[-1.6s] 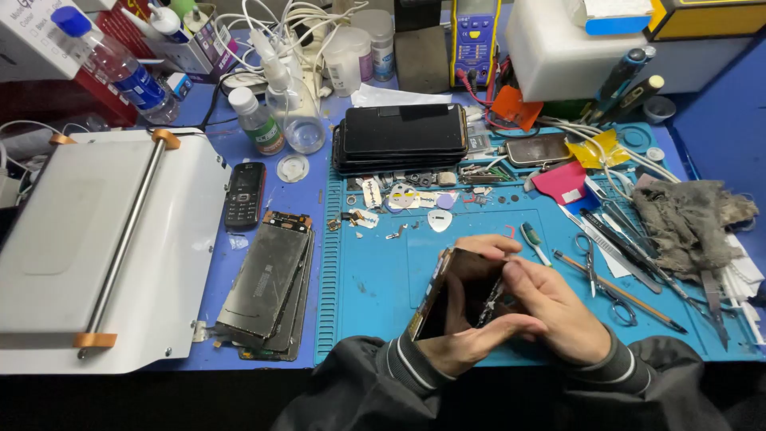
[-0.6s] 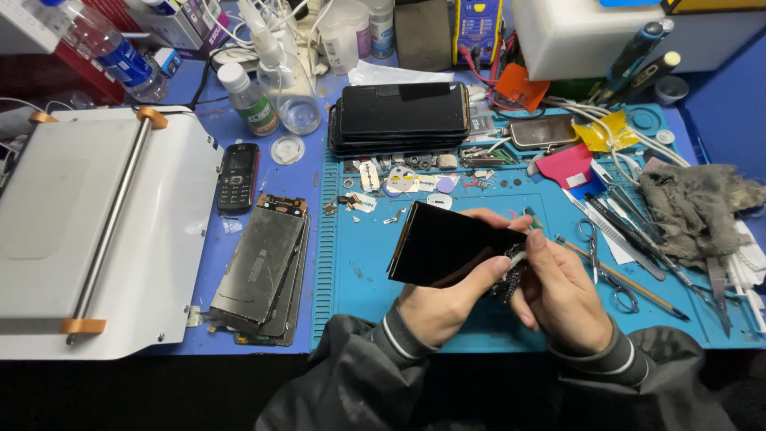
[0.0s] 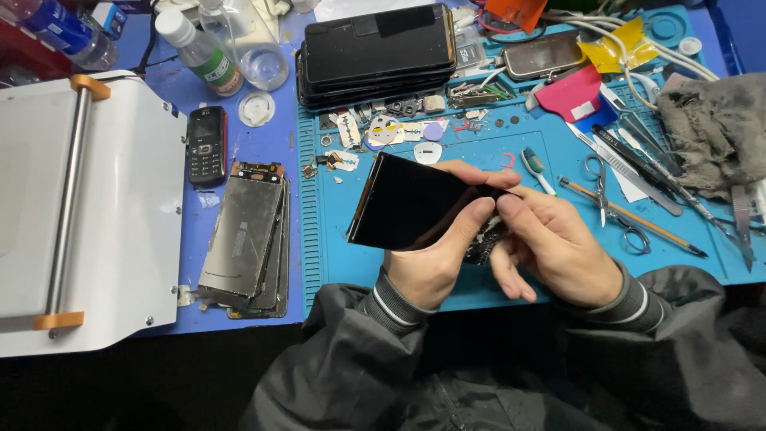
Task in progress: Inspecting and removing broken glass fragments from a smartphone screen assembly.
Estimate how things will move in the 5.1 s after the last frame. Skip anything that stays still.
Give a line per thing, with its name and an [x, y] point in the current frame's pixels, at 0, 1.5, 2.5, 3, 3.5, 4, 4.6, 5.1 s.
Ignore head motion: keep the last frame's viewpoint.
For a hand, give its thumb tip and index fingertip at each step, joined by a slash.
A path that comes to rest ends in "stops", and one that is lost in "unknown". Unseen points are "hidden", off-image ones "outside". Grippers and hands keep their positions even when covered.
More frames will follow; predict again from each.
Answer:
black phone screen with cracked glass: [429, 211] [414, 206] [423, 229] [428, 229] [417, 226] [414, 219] stops
left hand: [487, 199]/[483, 177] [465, 195]/[473, 185] [466, 204]/[472, 186] [476, 208]/[480, 185] [456, 202]/[459, 183] [455, 197]/[459, 181] [448, 193]/[461, 179] [447, 197]/[457, 182]
right hand: [506, 203]/[470, 200] [501, 221]/[479, 247] [512, 210]/[487, 229] [528, 193]/[494, 218] [504, 207]/[475, 210] [502, 207]/[489, 224] [496, 207]/[468, 211] [496, 212]/[491, 228]

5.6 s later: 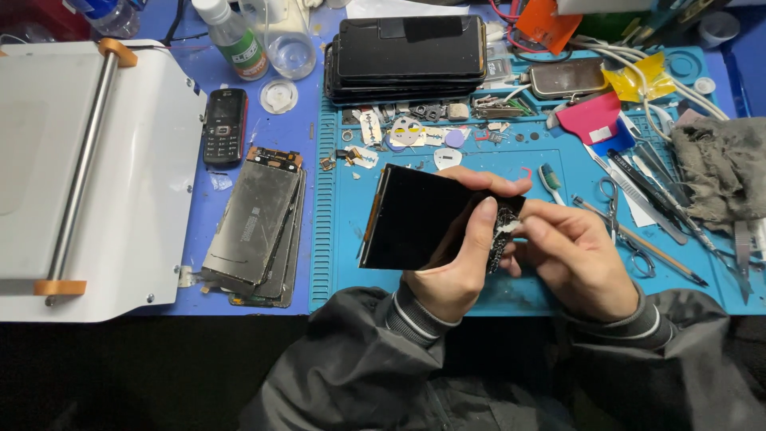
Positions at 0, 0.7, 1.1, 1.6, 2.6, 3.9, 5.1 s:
black phone screen with cracked glass: [438, 220] [452, 230] [450, 223] [445, 228] [481, 212] [474, 211] [472, 213]
left hand: [485, 200]/[491, 185] [499, 206]/[508, 192] [499, 201]/[508, 186] [492, 207]/[505, 197] [548, 236]/[533, 163] [536, 211]/[515, 183] [525, 206]/[543, 177]
right hand: [531, 223]/[506, 230] [524, 207]/[494, 213] [537, 219]/[514, 228] [511, 234]/[496, 225] [551, 187]/[517, 187] [545, 213]/[521, 228] [529, 204]/[530, 227]

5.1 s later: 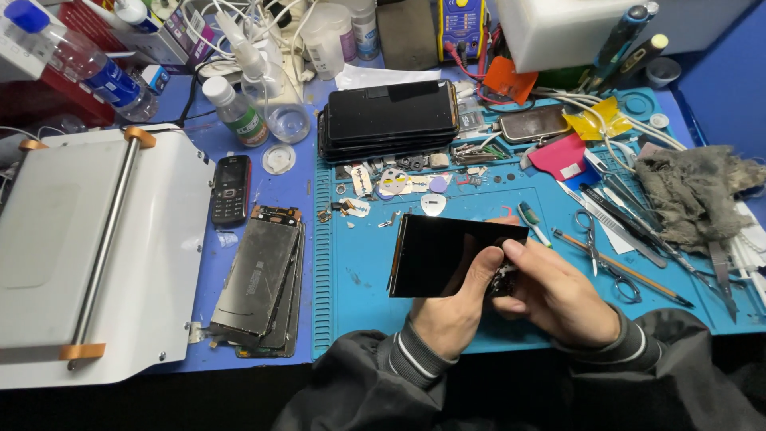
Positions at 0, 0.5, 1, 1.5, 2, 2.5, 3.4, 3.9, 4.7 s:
black phone screen with cracked glass: [455, 257] [456, 264] [457, 262] [454, 263] [454, 260] [434, 247] [440, 244] [444, 245] [433, 241]
left hand: [495, 250]/[511, 222] [489, 249]/[513, 225] [490, 248]/[505, 230] [483, 250]/[494, 230] [483, 248]/[494, 236] [455, 232]/[458, 215] [464, 228]/[494, 209] [472, 229]/[503, 221] [461, 227]/[501, 222]
right hand: [509, 245]/[512, 267] [511, 253]/[493, 270] [511, 253]/[496, 275] [505, 250]/[518, 283] [508, 247]/[519, 285] [524, 231]/[497, 270] [506, 240]/[474, 239] [508, 240]/[490, 260] [506, 253]/[478, 260]

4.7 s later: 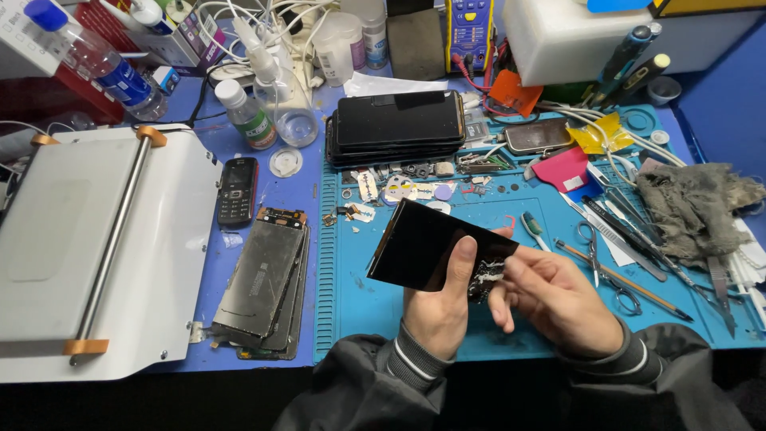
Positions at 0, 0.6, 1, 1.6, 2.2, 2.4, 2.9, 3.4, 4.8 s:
black phone screen with cracked glass: [439, 251] [444, 263] [431, 259] [424, 257] [428, 256] [427, 256] [429, 257] [421, 258] [389, 259]
left hand: [468, 239]/[507, 235] [463, 249]/[500, 242] [459, 243]/[477, 236] [449, 241]/[465, 232] [456, 243]/[475, 235] [454, 242]/[471, 236] [454, 245]/[471, 236] [443, 241]/[465, 236] [408, 239]/[427, 226]
right hand: [511, 265]/[483, 272] [510, 259]/[496, 284] [504, 269]/[488, 288] [501, 272]/[487, 292] [517, 255]/[480, 282] [493, 273]/[504, 300] [497, 272]/[511, 302] [520, 249]/[492, 287] [503, 257]/[490, 254]

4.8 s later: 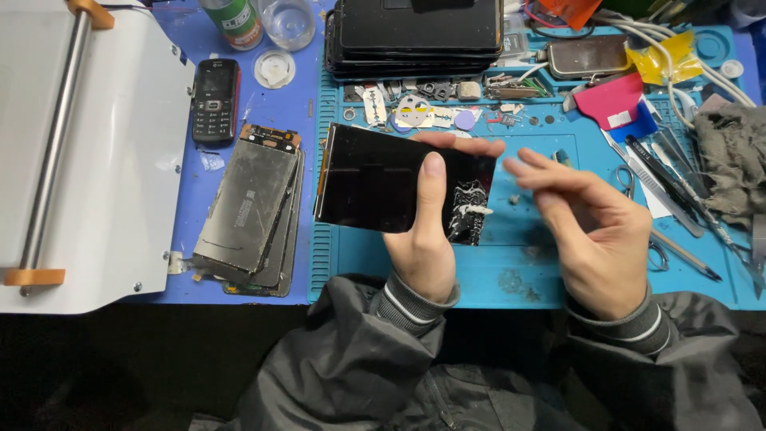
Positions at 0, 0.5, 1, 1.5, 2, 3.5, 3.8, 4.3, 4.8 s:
black phone screen with cracked glass: [405, 183] [452, 196] [479, 217] [477, 212] [417, 183] [460, 192] [472, 193] [481, 202] [480, 207]
left hand: [431, 159]/[456, 143] [512, 177]/[522, 166] [547, 191]/[540, 162] [559, 194]/[566, 169] [439, 149]/[477, 139] [541, 171]/[547, 163] [531, 172]/[559, 170] [558, 176]/[568, 167] [564, 175]/[579, 169]
right hand: [538, 189]/[523, 186] [527, 198]/[510, 224] [530, 199]/[518, 235] [554, 182]/[518, 252] [504, 213]/[495, 202] [525, 215]/[495, 218] [527, 196]/[495, 274] [546, 188]/[523, 266] [555, 185]/[532, 274]

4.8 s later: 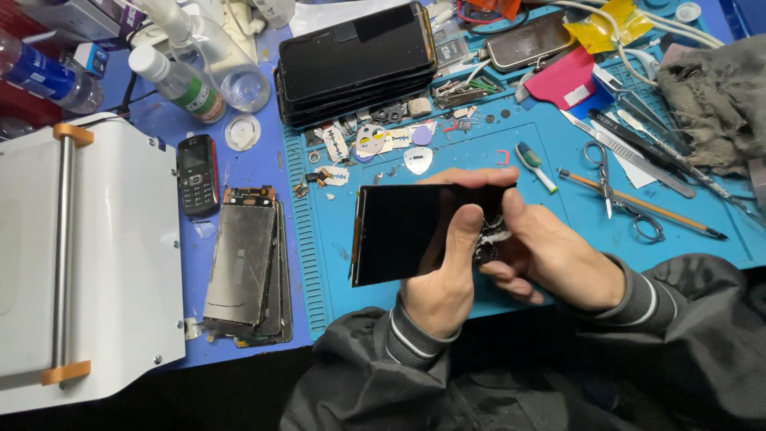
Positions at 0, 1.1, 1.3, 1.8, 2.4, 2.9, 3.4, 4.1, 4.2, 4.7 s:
black phone screen with cracked glass: [431, 232] [413, 227] [409, 226] [412, 228] [405, 226] [418, 242] [414, 233] [415, 231] [410, 229] [423, 230]
left hand: [474, 202]/[503, 183] [447, 198]/[470, 183] [441, 195]/[469, 187] [448, 199]/[469, 184] [433, 199]/[459, 189] [449, 211]/[469, 192] [448, 205]/[464, 187] [453, 208]/[458, 183] [446, 208]/[458, 186] [466, 215]/[464, 179]
right hand: [507, 190]/[513, 279] [488, 206]/[476, 256] [477, 223]/[477, 249] [482, 212]/[482, 254] [477, 222]/[478, 252] [488, 217]/[470, 238] [488, 214]/[475, 248] [487, 225]/[485, 254] [487, 239]/[460, 243] [492, 209]/[503, 242]

